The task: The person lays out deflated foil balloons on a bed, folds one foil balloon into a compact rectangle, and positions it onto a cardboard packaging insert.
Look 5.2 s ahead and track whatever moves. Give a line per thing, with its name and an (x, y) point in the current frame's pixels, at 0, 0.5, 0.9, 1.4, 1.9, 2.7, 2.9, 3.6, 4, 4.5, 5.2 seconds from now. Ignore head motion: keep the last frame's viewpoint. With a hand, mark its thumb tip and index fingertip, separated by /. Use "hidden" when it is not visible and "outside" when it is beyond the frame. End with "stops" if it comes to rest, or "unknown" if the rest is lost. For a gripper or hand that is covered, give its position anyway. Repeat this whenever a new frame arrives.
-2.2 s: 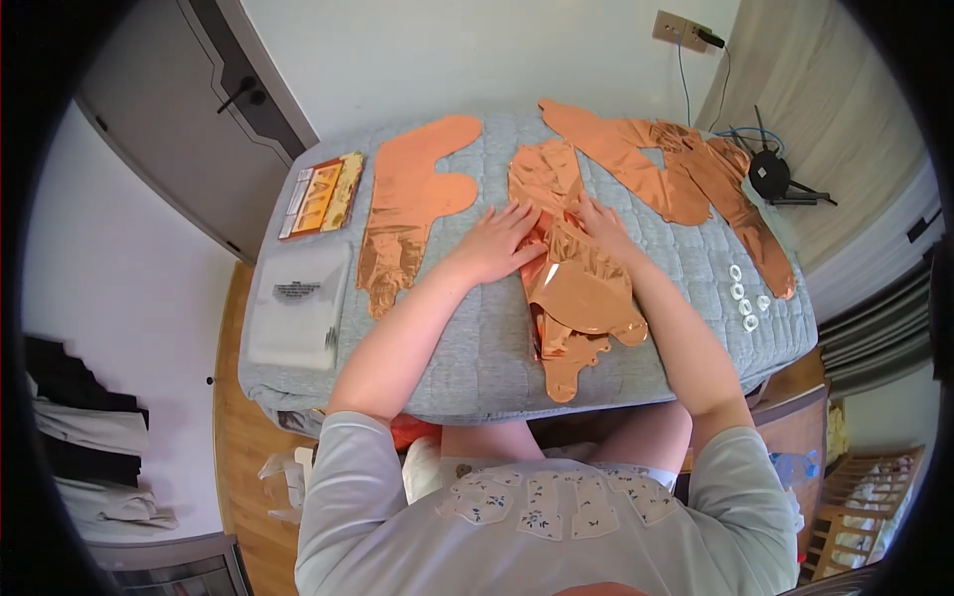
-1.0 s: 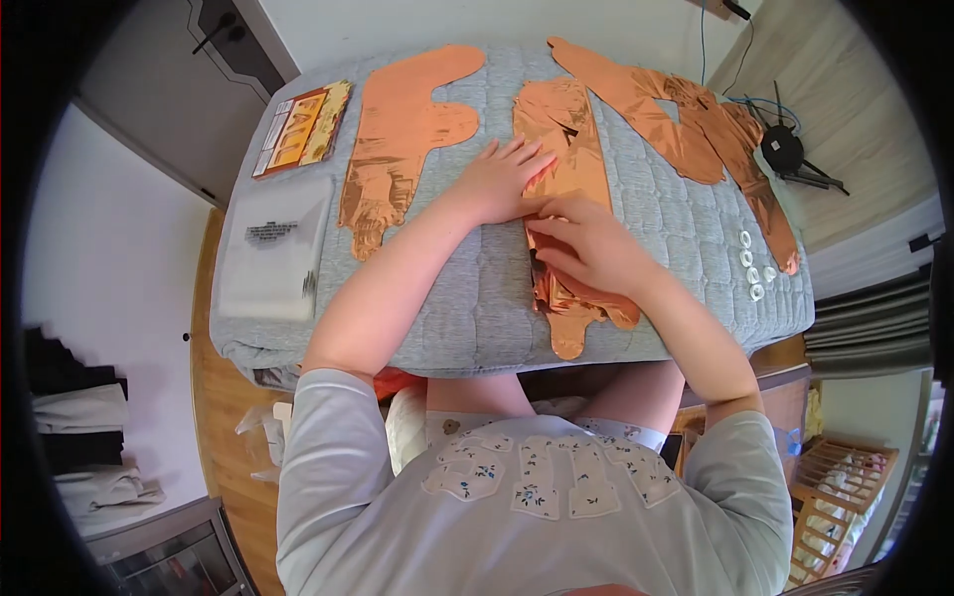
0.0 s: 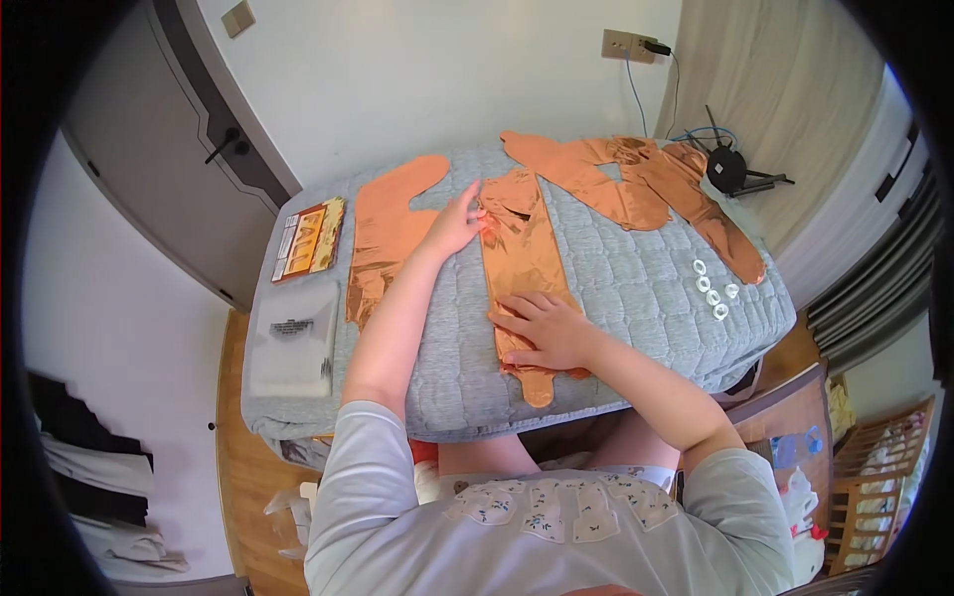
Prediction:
rose gold foil balloon: (528, 271) (525, 275) (530, 280) (533, 287) (536, 290) (527, 290) (531, 289) (529, 287) (525, 290) (530, 296) (541, 349)
left hand: (482, 221)/(480, 181) (474, 208)/(469, 179) (519, 271)/(527, 244) (527, 287)/(524, 246) (532, 310)/(531, 250) (527, 294)/(528, 246) (533, 302)/(526, 247) (533, 304)/(527, 250) (532, 305)/(527, 249) (534, 313)/(530, 257) (525, 390)/(535, 316)
right hand: (507, 360)/(493, 313) (507, 361)/(494, 313) (508, 357)/(498, 308) (560, 266)/(557, 250) (572, 300)/(580, 270) (543, 356)/(524, 330) (540, 360)/(521, 338) (549, 335)/(544, 274) (557, 359)/(537, 271) (582, 319)/(559, 307) (579, 387)/(557, 373)

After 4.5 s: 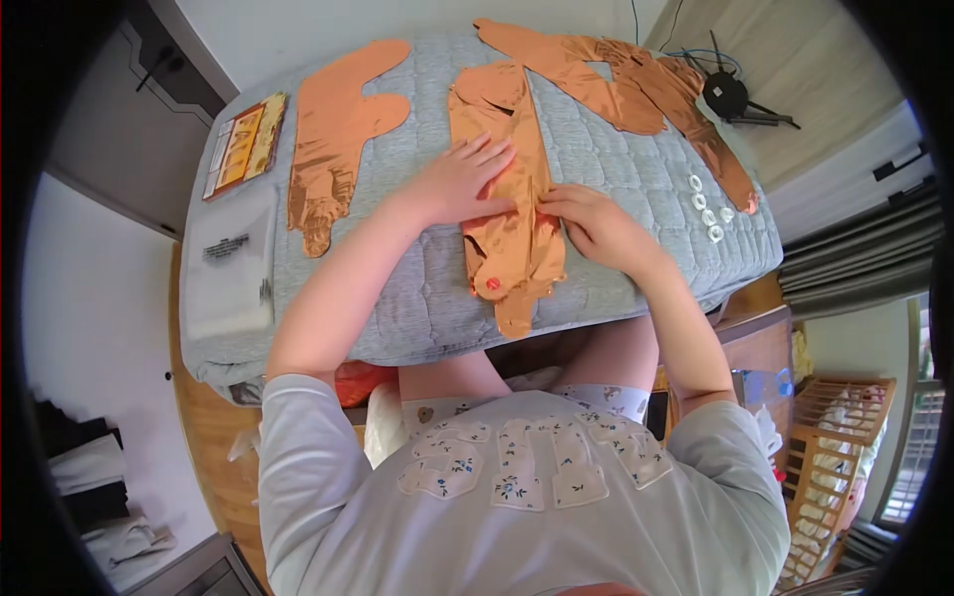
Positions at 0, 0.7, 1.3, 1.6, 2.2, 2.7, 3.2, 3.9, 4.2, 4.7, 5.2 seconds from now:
rose gold foil balloon: (510, 191) (527, 254) (529, 263) (528, 263) (521, 203) stops
left hand: (514, 211)/(509, 146) (507, 304)/(520, 214) (485, 328)/(523, 289) (487, 328)/(522, 288) (503, 269)/(490, 259) (493, 265)/(469, 213) (511, 319)/(521, 277) (498, 329)/(501, 292) (533, 330)/(529, 278) (537, 338)/(533, 278) (537, 334)/(539, 281)
right hand: (573, 222)/(547, 205) (568, 301)/(545, 284) (567, 314)/(553, 288) (564, 314)/(548, 290) (548, 252)/(553, 245) (543, 249)/(554, 238) (544, 248)/(553, 230) (544, 249)/(551, 223) (543, 248)/(551, 222) (581, 275)/(590, 238) (578, 270)/(590, 247)

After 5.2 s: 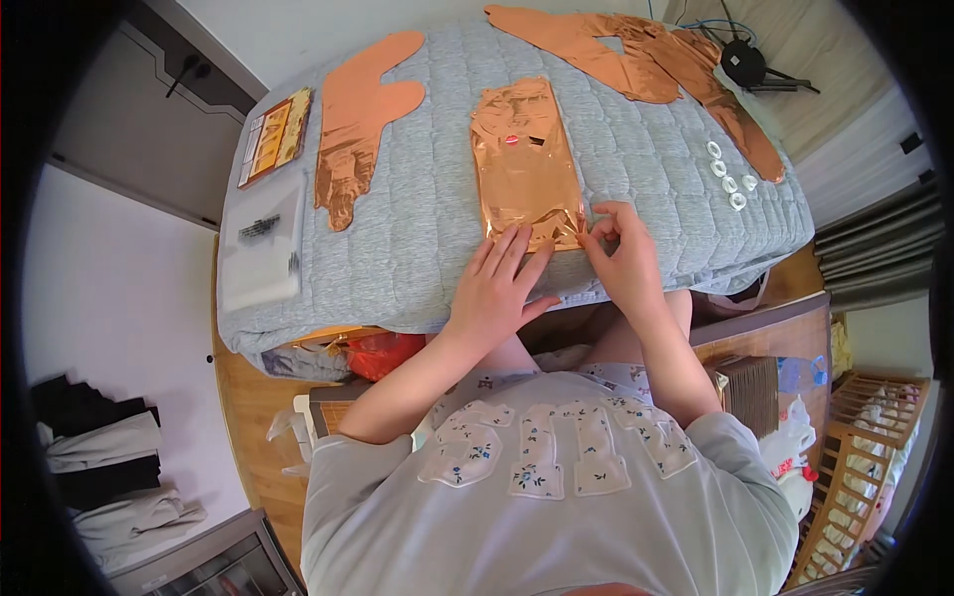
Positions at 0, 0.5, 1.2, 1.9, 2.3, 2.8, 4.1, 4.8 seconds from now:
rose gold foil balloon: (526, 167) (526, 167) (530, 162) (532, 158) (530, 159) (530, 156) (545, 203) (549, 214)
left hand: (549, 300)/(547, 244) (552, 300)/(547, 245) (571, 219)/(559, 172) (577, 225)/(561, 170) (576, 226)/(562, 170) (569, 216)/(558, 167) (524, 290)/(521, 204) (501, 259)/(526, 222)
right hand: (589, 235)/(598, 211) (589, 237)/(602, 220) (590, 235)/(602, 219) (627, 257)/(601, 248) (612, 263)/(595, 250) (595, 262)/(587, 235) (596, 271)/(582, 217) (594, 261)/(577, 217)

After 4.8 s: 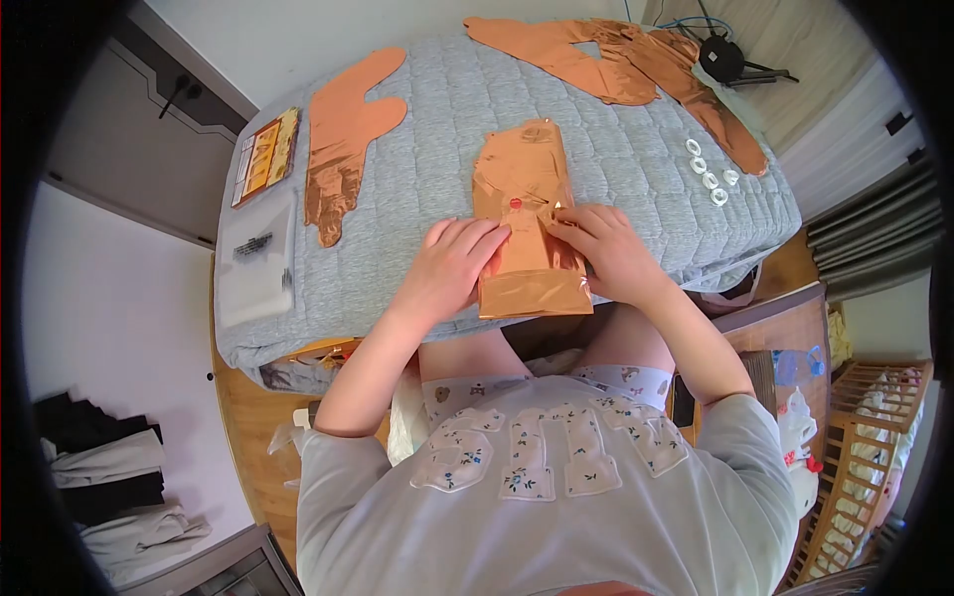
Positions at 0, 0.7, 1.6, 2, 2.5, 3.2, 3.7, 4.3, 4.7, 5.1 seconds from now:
rose gold foil balloon: (528, 221) (530, 219) (520, 177) (519, 178) (527, 175) (529, 176) (534, 177) (521, 178) stops
left hand: (483, 267)/(505, 230) (488, 261)/(506, 230) (492, 215)/(468, 164) (485, 197)/(469, 153) (529, 208)/(528, 160) unknown
right hand: (574, 265)/(554, 222) (566, 256)/(554, 227) (538, 185)/(559, 165) (536, 186)/(557, 165) (564, 190)/(580, 147) (561, 247)/(552, 215) (564, 219)/(544, 154) (566, 228)/(544, 152) stops

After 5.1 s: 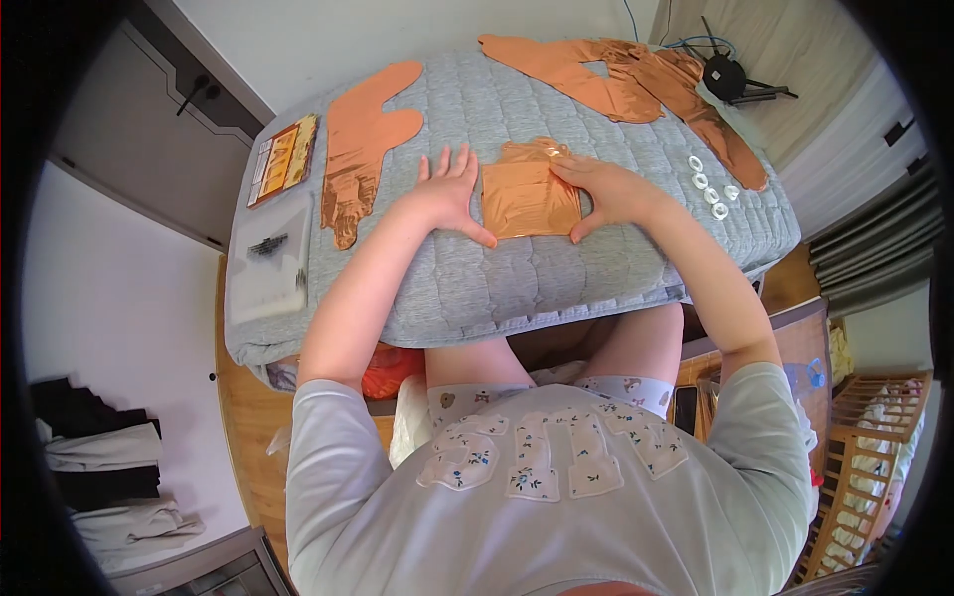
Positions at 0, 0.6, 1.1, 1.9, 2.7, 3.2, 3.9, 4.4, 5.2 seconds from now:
rose gold foil balloon: (531, 191) (536, 207) (548, 254) (531, 226) (524, 220) (522, 221) stops
left hand: (487, 251)/(476, 152) (547, 288)/(551, 215) (505, 289)/(538, 237) (518, 209)/(533, 172) unknown
right hand: (577, 242)/(555, 163) (581, 264)/(560, 184) (585, 276)/(571, 252) (558, 199)/(567, 212) (551, 189)/(536, 176) (552, 193)/(541, 181) (559, 200)/(548, 189) (560, 213)/(544, 199) (562, 239)/(552, 224)

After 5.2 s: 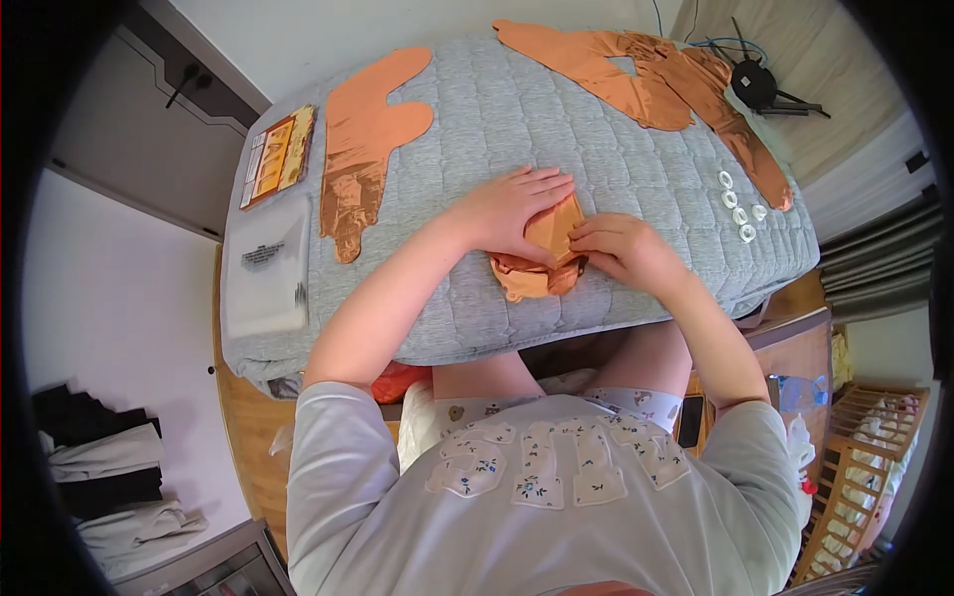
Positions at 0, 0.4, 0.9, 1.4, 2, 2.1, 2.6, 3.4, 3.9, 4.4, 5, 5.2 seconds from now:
left hand: (551, 254)/(572, 186) (547, 242)/(572, 186) (535, 184)/(558, 156) (542, 218)/(561, 183) (530, 227)/(538, 192) (542, 217)/(563, 183) (543, 237)/(561, 206) (539, 240)/(550, 199) (494, 290)/(524, 229) (501, 299)/(528, 239) (516, 325)/(534, 273) (516, 330)/(535, 274)
right hand: (589, 262)/(580, 247) (572, 239)/(578, 235) (558, 220)/(568, 212) (584, 226)/(582, 206) (567, 248)/(573, 238) (561, 260)/(575, 241) (585, 278)/(575, 253) (557, 262)/(554, 252) (555, 257)/(548, 247) (554, 258)/(544, 242) (576, 288)/(567, 254) (581, 320)/(563, 267)

